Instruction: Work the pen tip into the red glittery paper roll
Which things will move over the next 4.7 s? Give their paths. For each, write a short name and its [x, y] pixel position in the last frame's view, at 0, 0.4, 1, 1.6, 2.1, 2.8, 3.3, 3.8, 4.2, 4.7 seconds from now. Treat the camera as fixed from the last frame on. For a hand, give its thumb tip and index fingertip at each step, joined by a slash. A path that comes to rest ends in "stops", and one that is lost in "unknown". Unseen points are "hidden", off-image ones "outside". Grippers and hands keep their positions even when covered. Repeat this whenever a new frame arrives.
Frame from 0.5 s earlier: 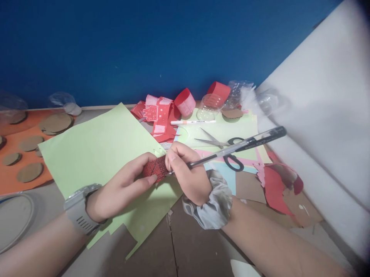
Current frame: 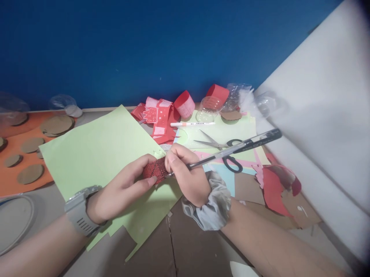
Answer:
black and clear gel pen: [223, 154] [222, 154] [221, 155] [225, 157] [225, 156] [224, 155] [224, 155] [219, 151] [220, 170] [225, 160]
right hand: [169, 153]/[175, 171] [168, 154]/[174, 170] [167, 154]/[174, 170] [168, 156]/[174, 171] [169, 155]/[174, 171] [169, 155]/[174, 171] [167, 155]/[174, 171] [169, 150]/[176, 168] [163, 153]/[171, 163] [170, 149]/[177, 166]

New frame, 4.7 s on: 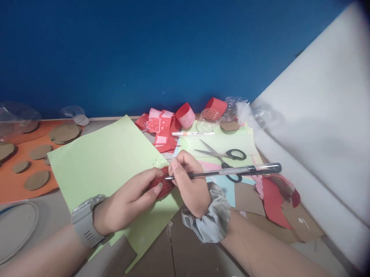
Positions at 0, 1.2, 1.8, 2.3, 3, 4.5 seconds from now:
black and clear gel pen: [223, 172] [225, 180] [229, 181] [228, 183] stops

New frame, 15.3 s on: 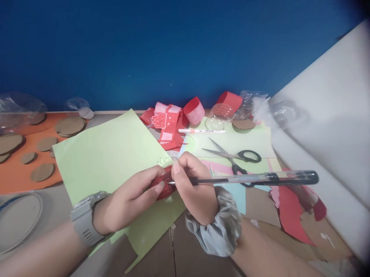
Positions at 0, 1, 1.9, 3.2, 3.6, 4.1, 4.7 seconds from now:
left hand: [164, 181]/[159, 194] [165, 181]/[163, 193] [165, 183]/[162, 193] [164, 183]/[163, 192] [165, 183]/[163, 193] [166, 184]/[166, 189] [165, 184]/[165, 189]

